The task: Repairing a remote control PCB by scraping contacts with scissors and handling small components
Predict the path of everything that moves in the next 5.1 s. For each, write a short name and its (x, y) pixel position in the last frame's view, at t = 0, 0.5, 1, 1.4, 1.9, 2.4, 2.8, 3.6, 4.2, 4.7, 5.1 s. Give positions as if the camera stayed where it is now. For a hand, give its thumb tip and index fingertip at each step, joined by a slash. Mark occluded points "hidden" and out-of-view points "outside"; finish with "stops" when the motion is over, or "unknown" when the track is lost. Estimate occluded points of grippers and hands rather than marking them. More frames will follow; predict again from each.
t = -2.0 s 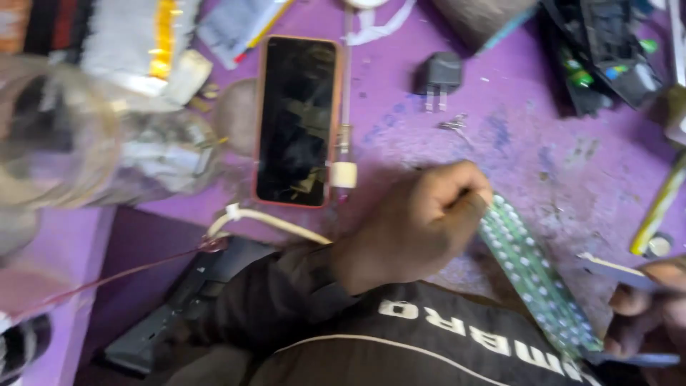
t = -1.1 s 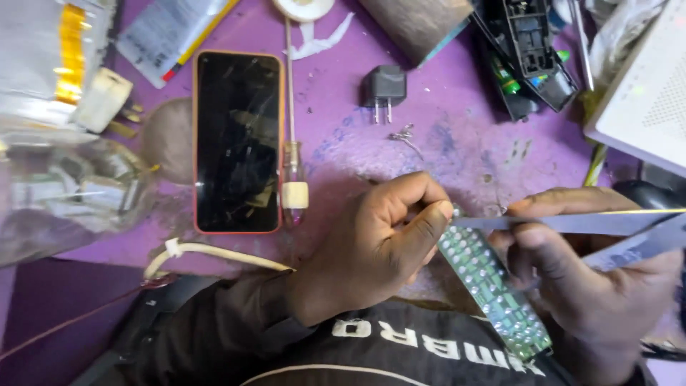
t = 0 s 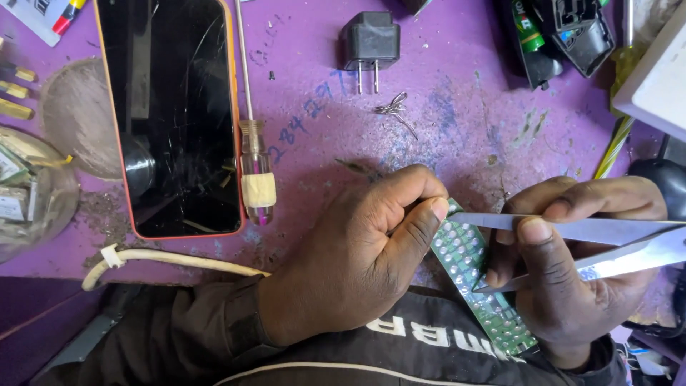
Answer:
green remote control circuit board: (479, 281) (479, 279) (483, 280) (480, 279) (480, 279) (490, 278) (485, 275) (472, 270) (474, 269) (487, 288) (631, 271)
metal scissors with black handles: (641, 238) (638, 240) (638, 241) (633, 240) (636, 240) (649, 226) (633, 226) (609, 247) (613, 249) (649, 259) outside
left hand: (445, 204)/(433, 237) (445, 203)/(434, 234) (447, 202)/(438, 232) (445, 200)/(433, 230) (445, 201)/(435, 232) (445, 201)/(430, 233) (441, 199)/(425, 231) (439, 197)/(428, 229) (438, 195)/(429, 226) (445, 205)/(431, 230) (647, 50)/(577, 123)
right hand: (524, 221)/(568, 209) (524, 220)/(570, 214) (523, 220)/(557, 222) (523, 219)/(559, 222) (524, 220)/(562, 216) (601, 217)/(612, 193) (622, 248)/(597, 240) (480, 233)/(516, 222) (479, 230)/(504, 226) (481, 229)/(505, 228) (656, 64)/outside

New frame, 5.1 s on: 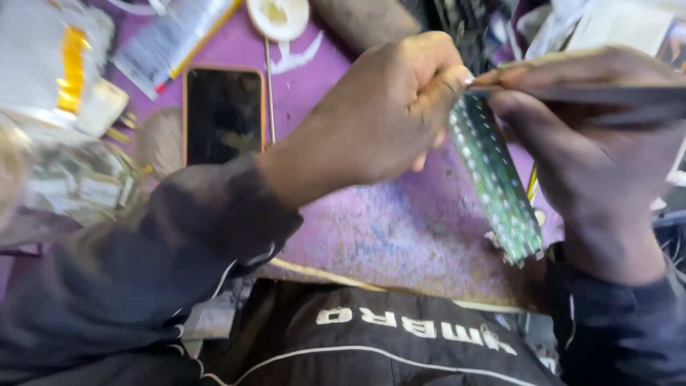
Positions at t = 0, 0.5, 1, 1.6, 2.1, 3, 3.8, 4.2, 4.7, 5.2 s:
green remote control circuit board: (495, 180) (454, 130) (450, 124) (444, 116) stops
metal scissors with black handles: (627, 94) (595, 61) (589, 70) (578, 74) (576, 80) (576, 78) stops
left hand: (465, 68)/(450, 104) (419, 55)/(415, 86) (419, 70)/(417, 83) (418, 68)/(417, 77) (418, 68)/(416, 80) (418, 71)/(417, 82) stops
right hand: (491, 80)/(511, 79) (436, 73)/(448, 65) (441, 73)/(464, 69) (437, 74)/(464, 69) (437, 75)/(463, 74) (436, 73)/(462, 73) (437, 74)/(465, 70) (437, 75)/(467, 69) (437, 75)/(461, 73) (436, 83)/(460, 77)

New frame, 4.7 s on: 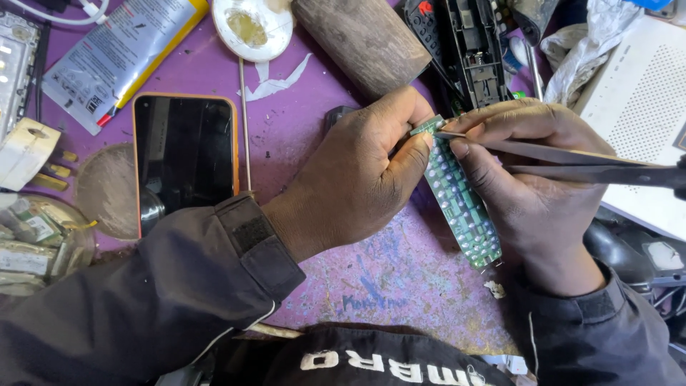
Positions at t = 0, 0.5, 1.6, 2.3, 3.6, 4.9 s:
metal scissors with black handles: (625, 173) (624, 169) (621, 172) (621, 168) (614, 167) (605, 152)
left hand: (429, 134)/(426, 144) (430, 137)/(426, 147) (429, 137)/(426, 147) (430, 136)/(426, 146) (413, 140)/(433, 147) (428, 131)/(427, 157)
right hand: (451, 138)/(480, 138) (449, 145)/(478, 139) (450, 141)/(479, 141) (452, 140)/(485, 136) (457, 141)/(484, 144) (476, 151)/(514, 133)

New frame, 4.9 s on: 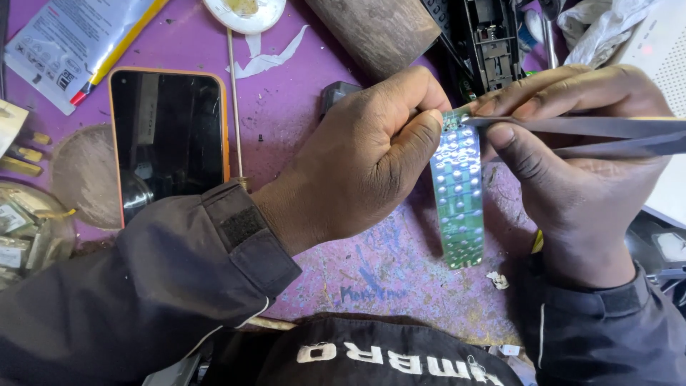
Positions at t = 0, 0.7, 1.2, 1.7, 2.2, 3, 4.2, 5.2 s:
green remote control circuit board: (458, 189) (435, 196) (439, 143) (450, 139) (449, 142) stops
metal scissors with black handles: (638, 136) (641, 126) (670, 144) (667, 145) (664, 152) (660, 152) (652, 158) (642, 156)
left hand: (439, 112)/(437, 141) (457, 120)/(448, 140) (456, 143)/(455, 137) (450, 151)/(463, 134) (452, 149)/(459, 140) (451, 149)/(455, 143) stops
right hand: (491, 134)/(533, 115) (475, 125)/(520, 112) (488, 132)/(504, 143) (484, 141)/(503, 143) (477, 147)/(505, 144) (475, 147)/(500, 147) (472, 148)/(485, 153) (467, 150)/(487, 156)

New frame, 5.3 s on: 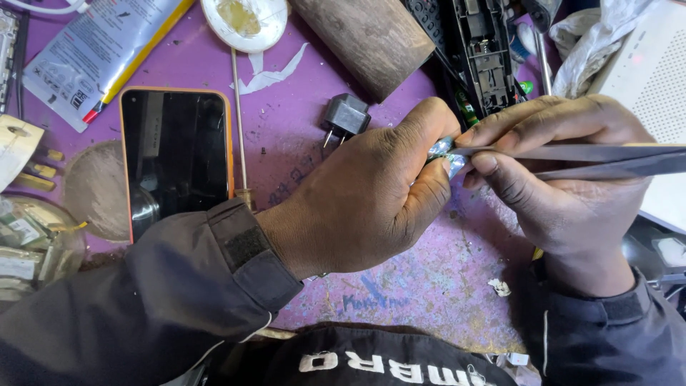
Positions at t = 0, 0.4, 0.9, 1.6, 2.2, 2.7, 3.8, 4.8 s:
right hand: (468, 158)/(490, 161) (464, 160)/(484, 166) (468, 162)/(487, 168) (473, 165)/(499, 162) (481, 166)/(501, 158) (477, 167)/(505, 163) (483, 164)/(508, 160) (482, 162)/(506, 156)

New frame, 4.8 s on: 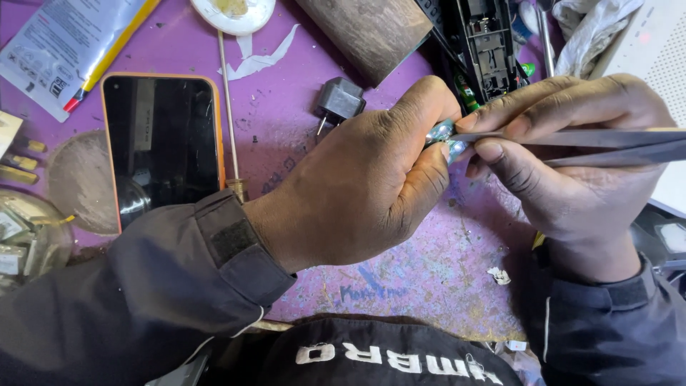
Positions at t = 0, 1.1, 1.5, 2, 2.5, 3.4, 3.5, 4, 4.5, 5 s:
metal scissors with black handles: (635, 147) (634, 144) (637, 148) (641, 147) (647, 146) (645, 147) (647, 146) (651, 141) (648, 145) (653, 147)
right hand: (481, 146)/(506, 140) (486, 146)/(519, 139) (480, 149)/(511, 142) (482, 147)/(512, 137) (482, 146)/(512, 138) (482, 144)/(512, 137) (483, 147)/(524, 132) (490, 143)/(516, 137) (490, 146)/(521, 136) (484, 149)/(527, 132)

